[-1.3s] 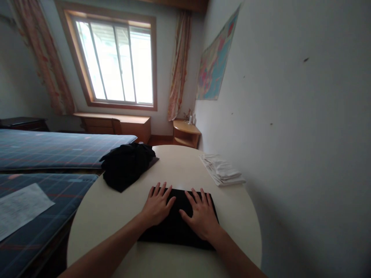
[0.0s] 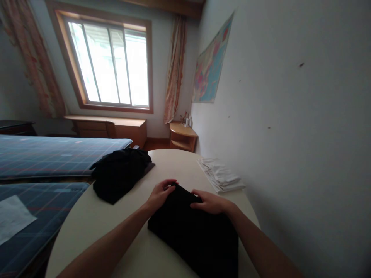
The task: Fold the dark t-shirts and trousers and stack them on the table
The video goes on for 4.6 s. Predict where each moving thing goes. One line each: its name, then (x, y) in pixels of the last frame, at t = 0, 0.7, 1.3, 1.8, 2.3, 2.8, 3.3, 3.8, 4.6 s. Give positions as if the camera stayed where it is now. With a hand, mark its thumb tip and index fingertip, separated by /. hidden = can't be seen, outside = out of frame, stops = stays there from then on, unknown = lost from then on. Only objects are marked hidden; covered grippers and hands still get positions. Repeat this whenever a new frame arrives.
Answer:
folded black garment: (192, 226) (207, 192) (220, 163) (225, 171) stops
black Nike t-shirt: (119, 176) (119, 176) (119, 176) (119, 176) (119, 176) (119, 176) (120, 175) (142, 185) (159, 202)
left hand: (176, 186)/(177, 182) (169, 187)/(169, 183) (167, 187)/(169, 184) (167, 187)/(169, 184) (167, 187)/(170, 183) (160, 181)/(161, 172) (145, 176)/(142, 165) (174, 198)/(182, 191) (169, 198)/(172, 189)
right hand: (192, 207)/(188, 199) (205, 173)/(203, 166) (217, 147)/(217, 142) (213, 162)/(219, 159) (203, 180)/(208, 168) (186, 189)/(188, 181) unknown

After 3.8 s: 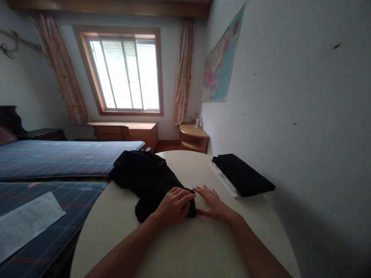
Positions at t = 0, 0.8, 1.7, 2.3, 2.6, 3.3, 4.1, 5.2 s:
black Nike t-shirt: (155, 187) (172, 205) (174, 194) (173, 197) (173, 196) (175, 208) (182, 239) (177, 208)
left hand: (187, 202)/(195, 194) (181, 201)/(184, 192) (163, 180)/(160, 171) (185, 203)/(188, 203) (190, 233)/(195, 211) (186, 205)/(188, 193) (185, 201)/(187, 183) (161, 176)/(158, 170)
right hand: (194, 211)/(194, 189) (213, 178)/(212, 180) (211, 187)/(213, 180) (224, 181)/(220, 174) (216, 194)/(210, 186) unknown

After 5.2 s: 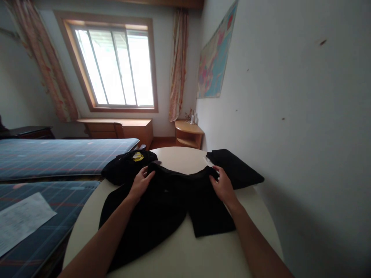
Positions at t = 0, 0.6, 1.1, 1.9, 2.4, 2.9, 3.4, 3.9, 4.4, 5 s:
black Nike t-shirt: (171, 202) (170, 203) (169, 201) (170, 198) (172, 197) (179, 204) (182, 200) (189, 201) (190, 203) (185, 194)
left hand: (155, 172)/(152, 166) (157, 181)/(159, 176) (160, 184)/(161, 170) (159, 181)/(158, 174) (169, 182)/(170, 183) (172, 201)/(176, 195) (170, 199)/(175, 189) (177, 201)/(183, 190) (176, 200)/(184, 191) (159, 187)/(159, 182)
right hand: (211, 175)/(212, 167) (201, 192)/(198, 189) (186, 196)/(183, 186) (201, 183)/(198, 175) (213, 176)/(208, 176) (189, 210)/(188, 197) (202, 194)/(194, 194) (197, 195)/(197, 189) (194, 203)/(192, 199) (201, 192)/(200, 191)

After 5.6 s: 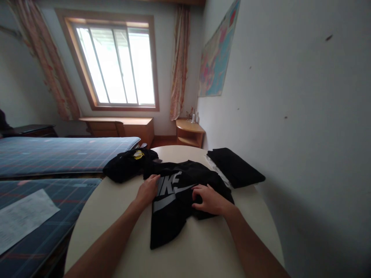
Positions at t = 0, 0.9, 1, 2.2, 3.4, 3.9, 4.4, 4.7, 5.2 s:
black Nike t-shirt: (181, 191) (181, 188) (179, 188) (182, 198) (182, 223) (178, 228) (173, 227) (174, 225) (174, 229)
left hand: (155, 184)/(161, 176) (166, 189)/(172, 178) (160, 183)/(164, 175) (170, 193)/(173, 197) (181, 248)/(189, 235) (162, 201)/(159, 198) (149, 203)/(148, 189) (161, 196)/(158, 182) (160, 197)/(154, 181)
right hand: (194, 206)/(194, 201) (193, 202)/(196, 195) (193, 214)/(196, 201) (204, 180)/(199, 189) (199, 272)/(190, 220) (199, 209)/(203, 192) (205, 195)/(206, 188) (200, 196)/(201, 187) (203, 199)/(207, 192)

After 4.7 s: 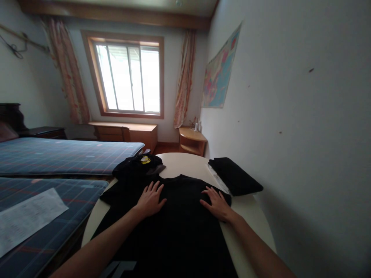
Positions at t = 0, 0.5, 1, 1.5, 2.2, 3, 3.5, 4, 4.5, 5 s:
black Nike t-shirt: (176, 228) (175, 231) (171, 229) (167, 226) stops
left hand: (165, 199)/(162, 186) (164, 200)/(158, 185) (167, 190)/(162, 181) (175, 191)/(172, 178) (171, 195)/(172, 183) (179, 198)/(180, 186) (178, 197)/(185, 184) (181, 192)/(184, 187) (182, 200)/(186, 191) (185, 201)/(186, 190)
right hand: (201, 201)/(202, 193) (203, 204)/(208, 198) (192, 204)/(201, 189) (208, 195)/(210, 188) (210, 195)/(214, 187) (210, 189)/(207, 179) (208, 199)/(201, 191) (206, 215)/(202, 203) (209, 208)/(205, 211) (197, 205)/(196, 195)

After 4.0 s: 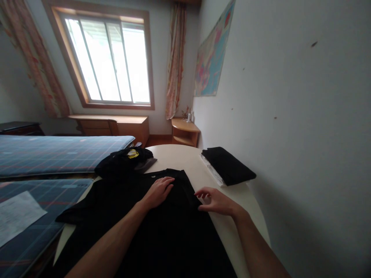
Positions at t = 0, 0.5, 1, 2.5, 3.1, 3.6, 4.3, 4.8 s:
black Nike t-shirt: (157, 224) (157, 224) (157, 224) (158, 222) (157, 221) (152, 222) (146, 222) (147, 222)
left hand: (172, 186)/(176, 180) (174, 195)/(178, 184) (177, 195)/(179, 184) (177, 193)/(180, 184) (178, 191)/(185, 183) (177, 181)/(180, 177) (166, 175)/(168, 179) (171, 181)/(173, 178)
right hand: (200, 208)/(195, 196) (202, 200)/(199, 203) (190, 198)/(189, 187) (199, 192)/(205, 196) (191, 196)/(191, 187) (183, 210)/(182, 193) (179, 220)/(166, 207) (173, 226)/(170, 200)

